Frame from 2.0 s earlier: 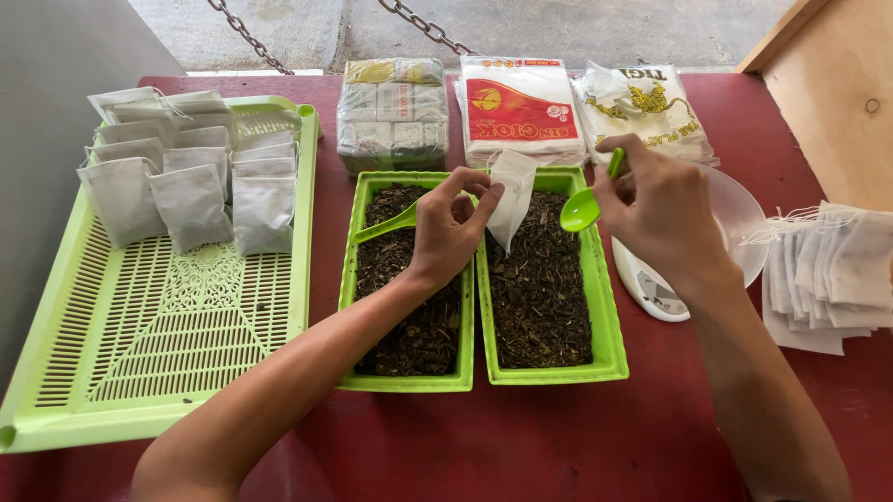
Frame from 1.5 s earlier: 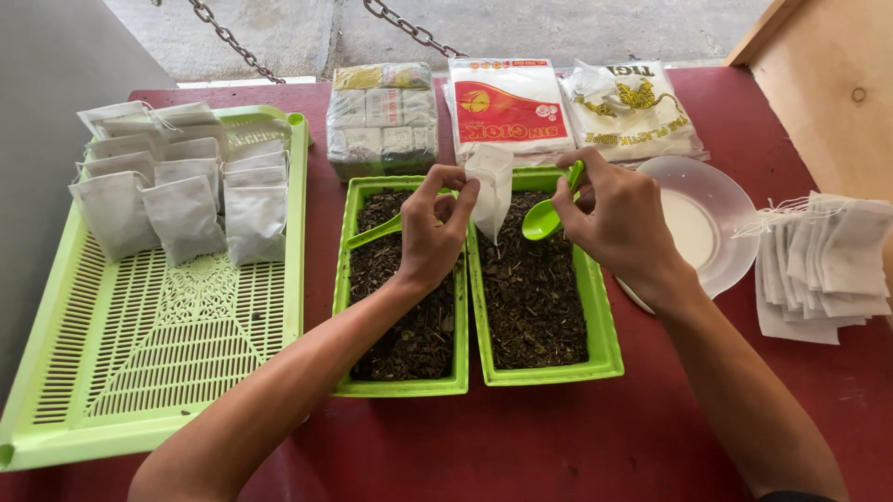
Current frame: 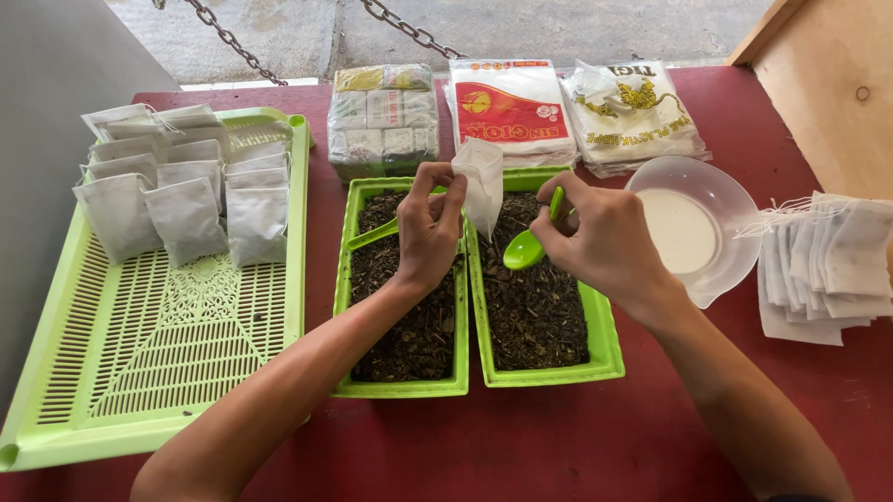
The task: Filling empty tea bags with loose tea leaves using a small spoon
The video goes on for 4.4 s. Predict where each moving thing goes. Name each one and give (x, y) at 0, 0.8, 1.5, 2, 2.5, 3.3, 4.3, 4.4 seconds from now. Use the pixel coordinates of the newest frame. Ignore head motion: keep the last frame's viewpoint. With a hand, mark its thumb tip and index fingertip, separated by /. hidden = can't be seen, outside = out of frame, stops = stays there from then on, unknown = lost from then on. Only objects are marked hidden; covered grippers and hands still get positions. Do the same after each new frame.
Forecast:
green plastic spoon: (536, 237) (532, 244) (528, 218) (523, 219) (533, 220) (527, 208) (531, 222) (533, 223)
right hand: (545, 208)/(540, 205) (540, 217)/(543, 212) (537, 200)/(547, 201) (529, 210)/(529, 207) (545, 203)/(543, 191) (537, 192)/(538, 181) (540, 213)/(532, 204) (541, 212)/(535, 201)

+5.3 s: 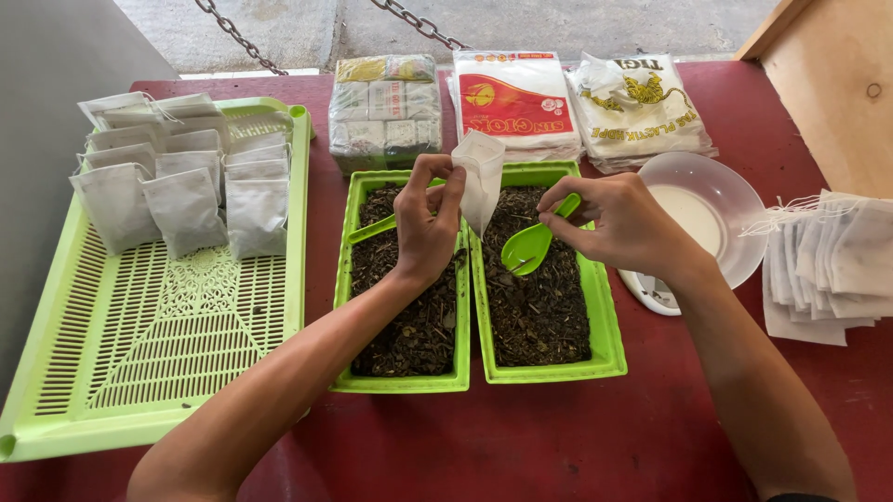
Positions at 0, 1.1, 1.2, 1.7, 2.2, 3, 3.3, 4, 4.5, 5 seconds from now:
white drawstring tea bag: (480, 179) (521, 208) (523, 211) (521, 221) (516, 204) (498, 198) (514, 169) (511, 180) (527, 209) (525, 169)
green plastic spoon: (537, 238) (636, 150) (631, 154) (598, 168) (608, 168) (539, 284) stops
left hand: (455, 171)/(458, 172) (512, 207)/(506, 204) (515, 212)/(509, 208) (518, 214)/(512, 211) (499, 199)/(501, 190) (477, 188)/(485, 175) (481, 176)/(499, 158) (500, 196)/(493, 163) (508, 215)/(500, 170) (499, 187)/(504, 182)
right hand: (545, 219)/(542, 214) (656, 119)/(662, 113) (653, 122)/(663, 119) (616, 150)/(628, 144) (614, 151)/(633, 114) (519, 219)/(523, 200) (537, 189)/(538, 180) (524, 195)/(533, 165) (530, 211)/(522, 195) (528, 191)/(516, 177)

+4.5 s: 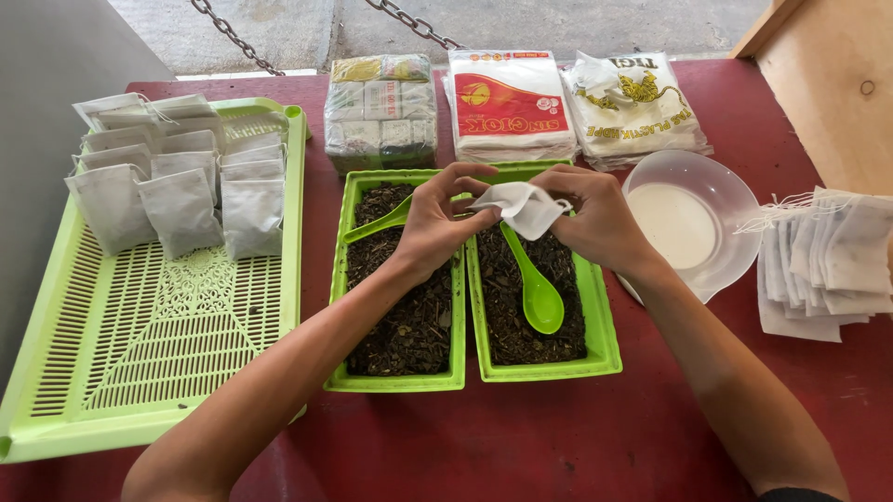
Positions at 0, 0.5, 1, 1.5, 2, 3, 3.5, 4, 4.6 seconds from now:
white drawstring tea bag: (522, 208) (520, 168) (513, 187) (506, 160) (510, 165) (534, 192) (509, 158) (511, 160) (522, 186)
left hand: (504, 214)/(495, 170) (494, 186)/(500, 181) (496, 198)/(486, 168) (492, 183)/(497, 183) (504, 197)/(500, 185) (517, 215)/(512, 188) (503, 184)/(507, 186) (504, 198)/(498, 184) (499, 200)/(493, 172)
right hand: (525, 210)/(517, 194) (523, 190)/(511, 176) (517, 210)/(513, 184) (510, 208)/(505, 180) (521, 207)/(506, 187) (517, 200)/(525, 201) (518, 209)/(520, 180) (516, 205)/(525, 200) (508, 218)/(515, 195)

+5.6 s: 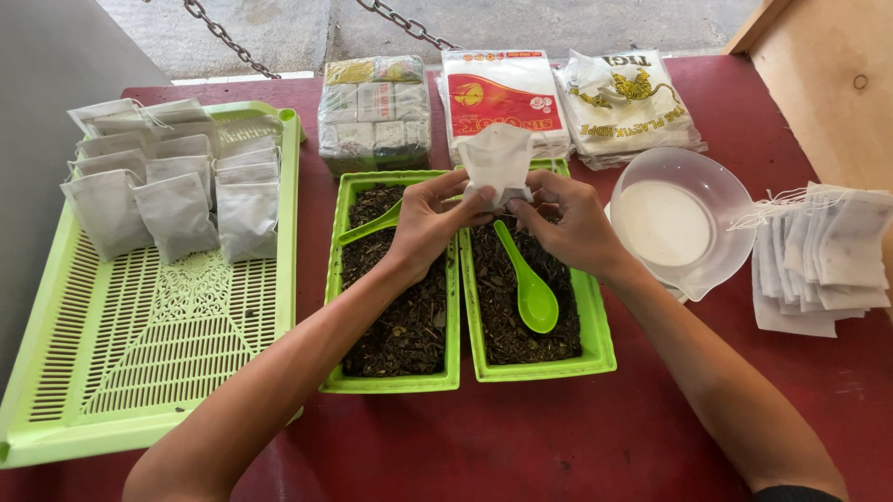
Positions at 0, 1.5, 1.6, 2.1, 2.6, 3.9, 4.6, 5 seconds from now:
white drawstring tea bag: (497, 165) (511, 167) (507, 173) (525, 200) (507, 178) (489, 179) (512, 166) (508, 165)
left hand: (494, 189)/(491, 170) (505, 206)/(496, 186) (504, 204)/(499, 191) (497, 209)/(479, 191) (502, 208)/(498, 193) (492, 207)/(494, 205) (489, 189)/(483, 194) (497, 205)/(489, 186)
right hand: (515, 202)/(511, 188) (504, 190)/(517, 211) (517, 187)/(519, 204) (512, 221)/(527, 208) (500, 219)/(513, 194) (506, 221)/(504, 205) (508, 200)/(508, 195) (509, 204)/(510, 183)

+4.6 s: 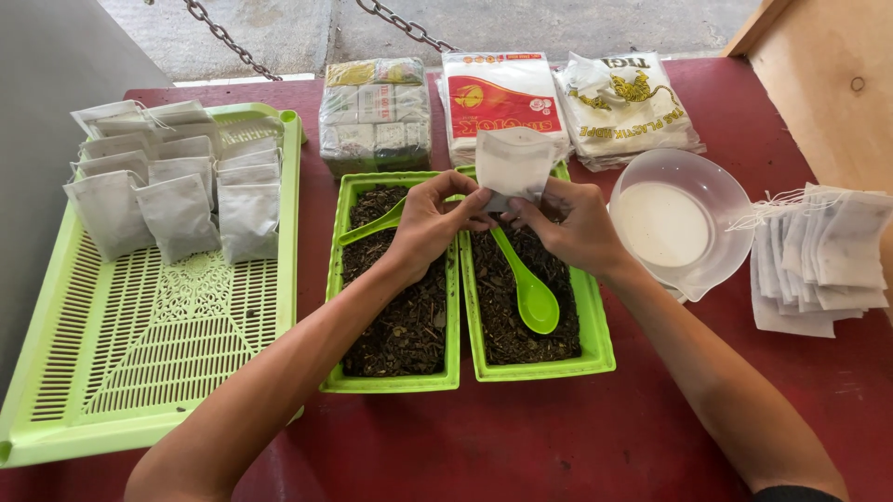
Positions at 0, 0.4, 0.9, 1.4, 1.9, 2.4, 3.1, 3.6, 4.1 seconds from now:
white drawstring tea bag: (512, 167) (508, 166) (525, 167) (499, 178) (495, 213) (515, 188) (503, 197) (524, 177) (524, 180)
left hand: (489, 190)/(483, 195) (497, 206)/(489, 186) (499, 211)/(481, 194) (495, 197)/(483, 171) (495, 203)/(496, 189) (483, 192)/(485, 177) (481, 192)/(484, 183) (496, 208)/(496, 179) (486, 188)/(493, 186)
right hand: (508, 201)/(508, 196) (509, 204)/(510, 183) (509, 210)/(521, 196) (515, 205)/(503, 199) (507, 207)/(511, 196) (522, 198)/(527, 190) (522, 196)/(523, 189) (507, 224)/(524, 198) (512, 205)/(524, 197)

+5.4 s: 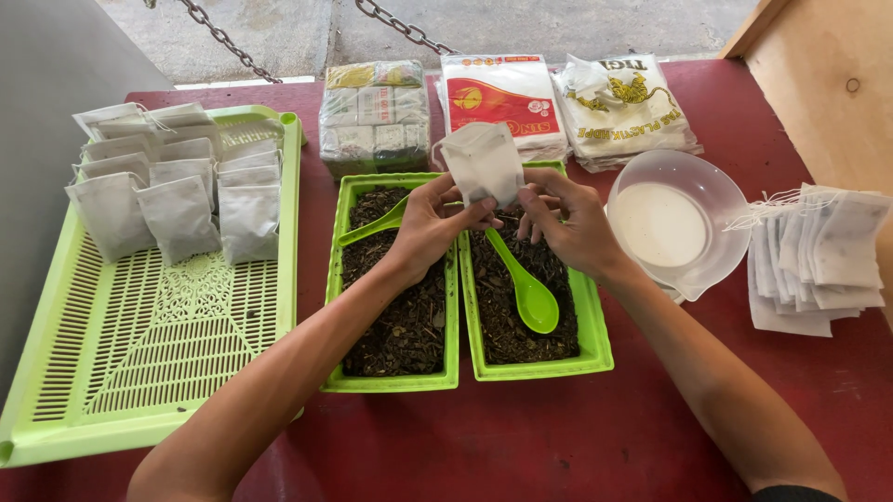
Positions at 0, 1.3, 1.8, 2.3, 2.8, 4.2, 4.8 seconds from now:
white drawstring tea bag: (484, 165) (513, 185) (514, 175) (512, 188) (503, 190) (507, 203) (475, 208)
left hand: (497, 201)/(492, 180) (487, 191)/(484, 185) (484, 193)/(473, 180) (493, 205)/(468, 179) (493, 201)/(486, 192) (483, 194)/(488, 177) (458, 182)/(468, 172)
right hand: (524, 194)/(509, 177) (519, 201)/(512, 215) (522, 191)/(521, 221) (504, 213)/(516, 192) (512, 213)/(507, 208) (524, 193)/(529, 211) (525, 214)/(515, 201)

